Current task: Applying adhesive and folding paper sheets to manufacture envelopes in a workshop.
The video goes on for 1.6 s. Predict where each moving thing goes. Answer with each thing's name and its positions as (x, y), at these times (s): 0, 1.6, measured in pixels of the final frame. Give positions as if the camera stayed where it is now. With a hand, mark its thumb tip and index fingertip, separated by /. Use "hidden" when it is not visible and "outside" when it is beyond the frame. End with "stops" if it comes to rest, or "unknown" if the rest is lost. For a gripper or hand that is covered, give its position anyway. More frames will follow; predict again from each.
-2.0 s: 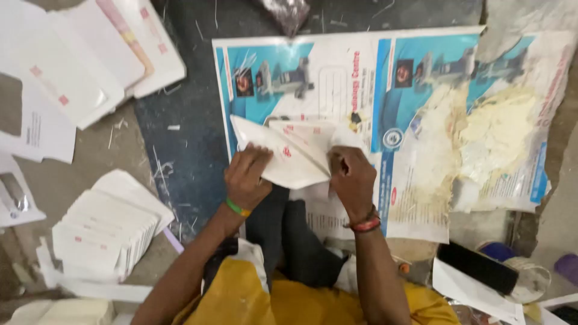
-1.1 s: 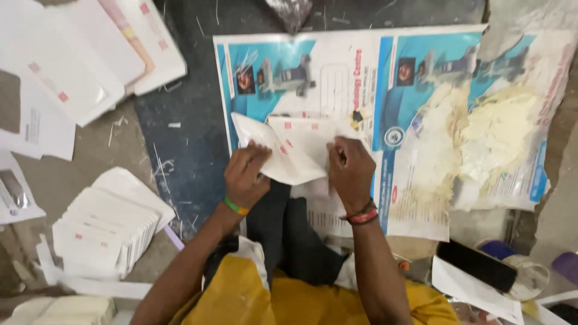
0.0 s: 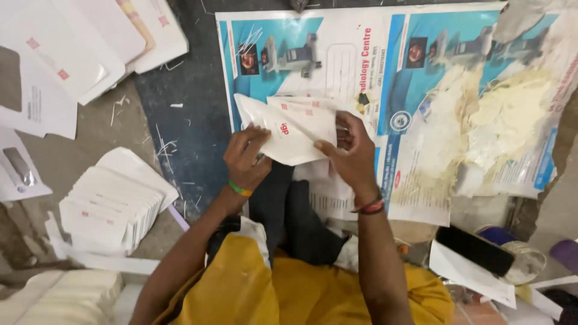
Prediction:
right hand: (317, 150)/(329, 131) (318, 128)/(331, 109)

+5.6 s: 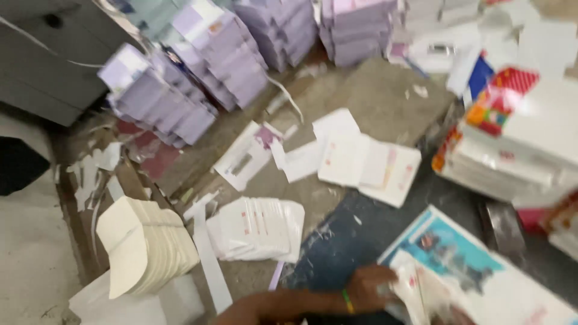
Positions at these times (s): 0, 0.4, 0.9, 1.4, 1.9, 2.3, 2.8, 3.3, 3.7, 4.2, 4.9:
stack of white igp envelopes with red patterned flaps: (423, 291) (417, 280) (420, 280) (426, 296) (422, 305) (426, 307) (435, 302) (427, 312) (423, 319) (425, 295) (410, 309)
small grey creasing tool: hidden hidden hidden hidden hidden (445, 305) (484, 301) outside hidden hidden hidden
left hand: (394, 298)/(389, 278) (392, 294)/(389, 270) (408, 310)/(407, 262) (419, 294)/(432, 276) (429, 298)/(445, 280) (413, 321)/(454, 277) (427, 323)/(452, 277) (413, 318)/(432, 272) (413, 295)/(434, 277) (411, 289)/(414, 258) (441, 301)/(463, 273)

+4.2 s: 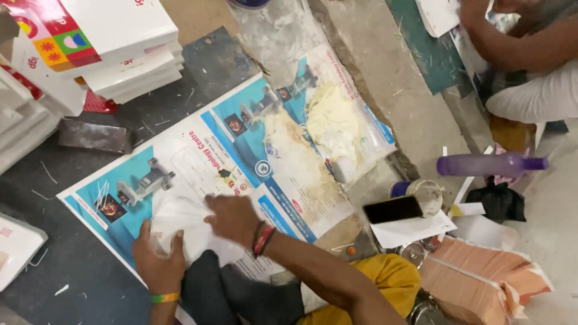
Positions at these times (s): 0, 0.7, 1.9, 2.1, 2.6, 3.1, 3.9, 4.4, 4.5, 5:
stack of white igp envelopes with red patterned flaps: (188, 226) (192, 249) (218, 250) (215, 238) (222, 239) (225, 237) (202, 240) (209, 227) (204, 223) (202, 222)
left hand: (182, 235)/(148, 221) (196, 214)/(179, 181) (170, 260)/(163, 222) (186, 259)/(168, 219) (185, 247)/(186, 224) (159, 236)/(186, 214) (212, 246)/(182, 218) (212, 216)/(198, 211) (188, 205)/(182, 200) (171, 233)/(165, 212)
right hand: (202, 226)/(212, 206) (234, 235)/(224, 218) (252, 245)/(249, 192) (256, 240)/(249, 207) (199, 275)/(204, 227) (296, 180)/(266, 170) (219, 250)/(219, 236) (211, 243)/(205, 217) (216, 236)/(221, 218) (241, 210)/(238, 196)

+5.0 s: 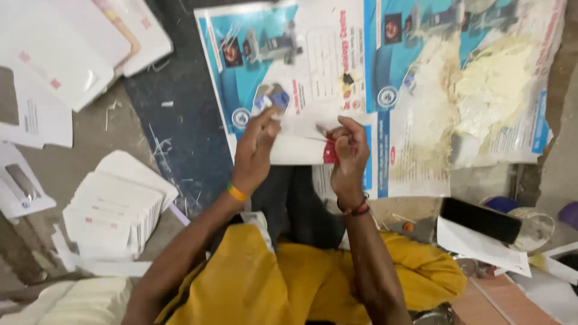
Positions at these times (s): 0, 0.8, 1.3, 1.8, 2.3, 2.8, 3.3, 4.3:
stack of white igp envelopes with red patterned flaps: (303, 146) (304, 159) (318, 123) (302, 136) (298, 160) (320, 112) outside outside
stack of white envelope blanks with pink and orange flaps: (65, 47) (65, 47) (65, 47) (65, 47) (65, 47) (65, 47) (65, 47) (69, 85)
left hand: (276, 143)/(275, 120) (277, 146)/(280, 130) (284, 135)/(275, 126) (290, 157)/(274, 110) (282, 153)/(278, 132) (283, 131)/(274, 92) outside (79, 96)/(44, 49)
right hand: (342, 154)/(341, 137) (289, 196)/(293, 171) (347, 157)/(362, 149) (324, 148)/(345, 122) (309, 149)/(310, 141) (327, 131)/(359, 112) outside (228, 169)/(228, 156)

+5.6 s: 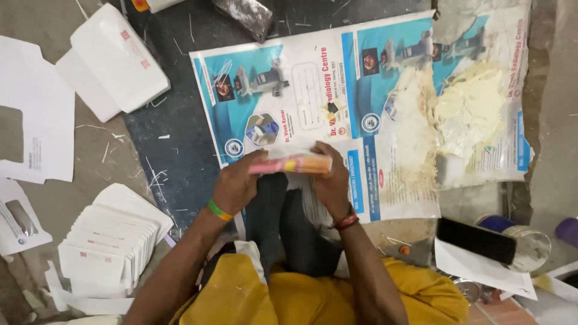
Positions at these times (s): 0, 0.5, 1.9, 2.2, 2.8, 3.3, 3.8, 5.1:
stack of white envelope blanks with pink and orange flaps: (291, 167) (267, 134) (267, 146) (253, 159) (258, 157) (263, 144) (298, 170) (317, 154)
dark rectangular metal block: (244, 15) hidden (256, 81) (245, 124) (235, 24) stops
left hand: (254, 176)/(255, 164) (311, 181)/(307, 131) (316, 200)/(309, 155) (315, 212)/(306, 171) (294, 217)/(288, 182) (255, 141)/(234, 90) (298, 184)/(306, 169) (284, 175)/(299, 147)
right hand: (306, 169)/(315, 151) (306, 165)/(313, 141) (290, 63)/(272, 56) (247, 141)/(264, 110) (278, 102)/(302, 73) (311, 152)/(314, 146) (331, 154)/(317, 151) (321, 174)/(327, 162)

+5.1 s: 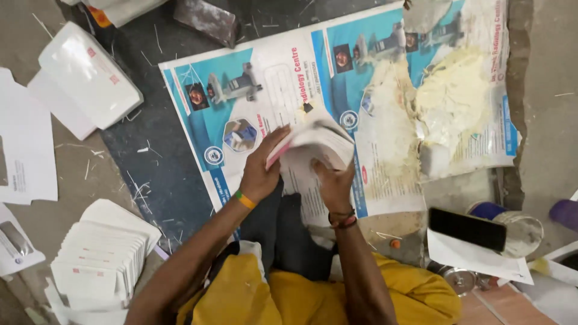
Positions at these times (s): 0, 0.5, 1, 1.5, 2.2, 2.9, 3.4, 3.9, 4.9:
stack of white envelope blanks with pink and orange flaps: (312, 146) (314, 141) (303, 137) (308, 166) (275, 163) (305, 168) (302, 139) (300, 127) (304, 134)
left hand: (279, 170)/(291, 141) (288, 164)/(286, 149) (257, 140)/(252, 120) (279, 167)/(285, 136) (245, 176)/(251, 142) (268, 181)/(286, 161) (285, 136)/(290, 112) (324, 187)/(344, 143) (325, 185)/(339, 147)
right hand: (317, 166)/(322, 154) (318, 160)/(310, 154) (314, 161)/(320, 152) (320, 165)/(348, 134) (314, 169)/(315, 157) (325, 165)/(334, 154) (324, 166)/(333, 149) (350, 149)/(355, 157) (353, 148)/(364, 162)

